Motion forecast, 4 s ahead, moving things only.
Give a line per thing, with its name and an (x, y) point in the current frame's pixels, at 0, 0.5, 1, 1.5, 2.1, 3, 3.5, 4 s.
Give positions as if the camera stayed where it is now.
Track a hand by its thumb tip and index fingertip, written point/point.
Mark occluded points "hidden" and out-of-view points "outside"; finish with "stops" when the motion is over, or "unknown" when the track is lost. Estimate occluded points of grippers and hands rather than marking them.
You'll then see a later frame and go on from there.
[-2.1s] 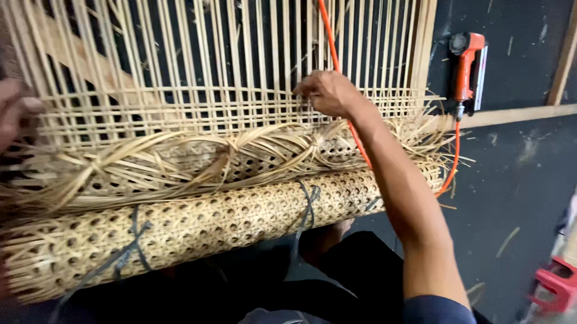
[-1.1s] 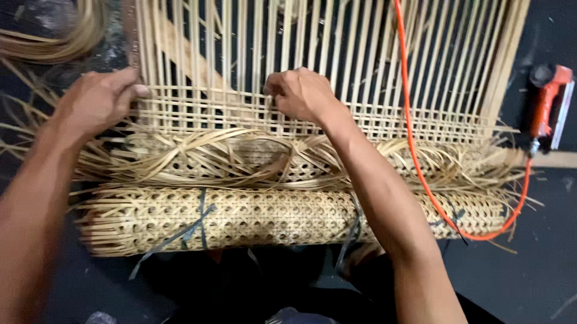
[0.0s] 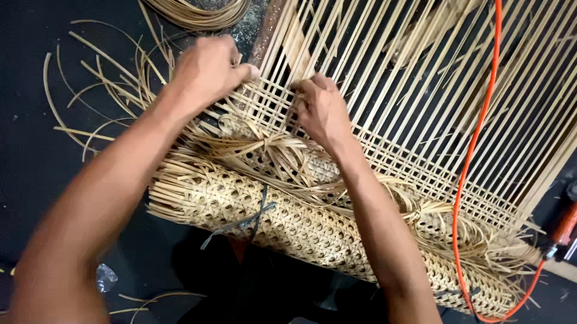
left hand: (257, 74)/(234, 67) (228, 63)/(234, 72) (234, 65)/(232, 46) (225, 59)/(231, 60) (226, 67)/(240, 60) (238, 65)/(241, 61) (250, 62)/(253, 71) (242, 61)/(242, 69)
right hand: (305, 101)/(291, 86) (283, 96)/(271, 77) (274, 105)/(264, 92) (269, 101)/(256, 75) (271, 95)/(264, 68) (275, 94)/(266, 73) (276, 98)/(264, 73) (276, 103)/(262, 73)

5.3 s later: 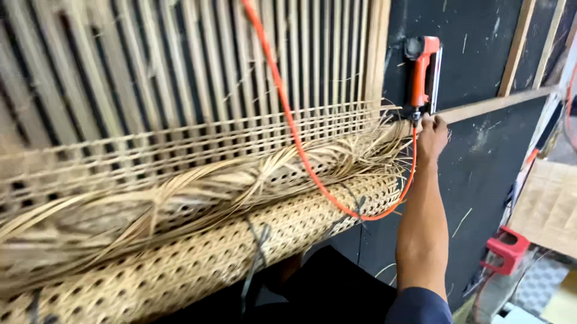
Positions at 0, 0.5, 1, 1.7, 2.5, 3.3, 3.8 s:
orange pneumatic staple gun: (422, 70) (432, 71) (279, 34) outside outside outside outside
right hand: (425, 115)/(429, 116) (418, 92)/(440, 80) (222, 127)/(248, 154) outside outside outside outside

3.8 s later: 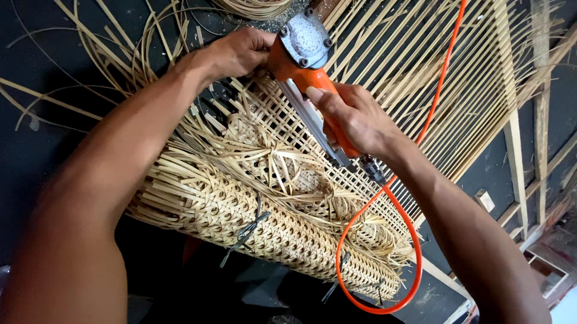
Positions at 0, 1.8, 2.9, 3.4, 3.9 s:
long thin rattan strip: hidden hidden outside (339, 29) (324, 52)
left hand: (285, 59)/(290, 68) outside outside (332, 11)/(385, 5) unknown

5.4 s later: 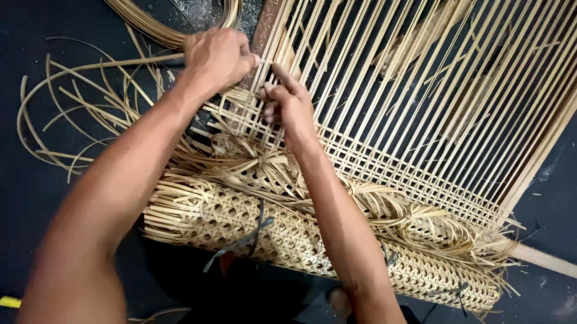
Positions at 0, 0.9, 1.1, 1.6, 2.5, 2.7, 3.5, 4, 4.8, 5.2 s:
long thin rattan strip: (171, 58) (269, 34) (271, 29) (280, 41) (279, 43) (283, 42) (295, 59) (293, 53) (296, 52) (297, 60)
left hand: (253, 57)/(245, 60) (240, 36)/(247, 32) (242, 33)/(248, 26) (245, 33)/(250, 21) (239, 28)/(245, 23) (251, 27)/(248, 30) (264, 38)/(263, 35) (254, 31)/(252, 33) (262, 34)/(255, 36) (260, 41)/(256, 40)
right hand: (272, 89)/(276, 65) (288, 24)/(293, 41) (287, 20)/(291, 34) (305, 40)/(305, 52) (312, 51)/(313, 60) (317, 49)/(317, 56) (324, 68)/(324, 79) (336, 59)/(330, 62) (329, 62)/(330, 65) (333, 68)/(337, 75)

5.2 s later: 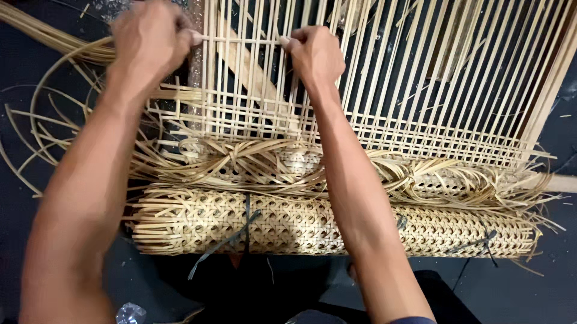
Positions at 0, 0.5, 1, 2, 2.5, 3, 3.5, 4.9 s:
roll of woven cane webbing: (317, 226) (317, 226) (326, 228) (333, 211) (334, 212) (339, 212) (331, 216) (331, 216)
long thin rattan strip: (238, 40) (244, 37) (236, 46) (236, 46) (236, 46) (236, 46) (252, 52) (252, 48)
left hand: (195, 32)/(190, 32) (192, 28)/(193, 39) (293, 245)/(295, 216) (315, 239)/(357, 208) (336, 229)/(363, 202) (317, 248)/(350, 204) (203, 55)/(199, 36) (194, 41)/(199, 40)
right hand: (282, 37)/(289, 44) (287, 35)/(294, 47) (353, 212)/(362, 181) (423, 218)/(423, 194) (419, 215)/(418, 193) (398, 111)/(393, 109) (318, 69)/(313, 60) (312, 61)/(314, 70)

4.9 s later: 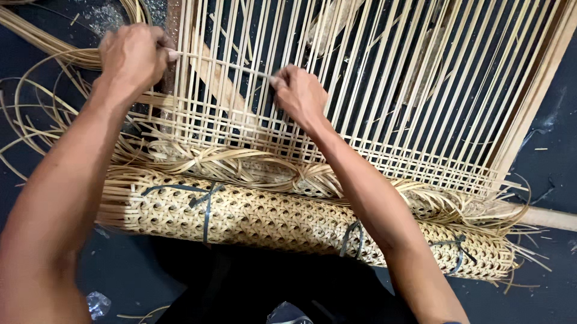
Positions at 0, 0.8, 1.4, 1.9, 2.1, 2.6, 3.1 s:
long thin rattan strip: (216, 61) (219, 64) (224, 65) (251, 93) (279, 101) (273, 93) (217, 83)
left hand: (165, 52)/(170, 51) (158, 48)/(164, 52) (159, 45)/(160, 50) (160, 72)/(154, 72) (110, 64)/(100, 63) (350, 121)/(343, 128) (293, 113)/(291, 119)
right hand: (272, 77)/(276, 86) (281, 71)/(287, 80) (294, 75)/(300, 88) (348, 125)/(350, 132) (450, 140)/(451, 147) (537, 118)/(528, 119) (313, 95)/(310, 99)

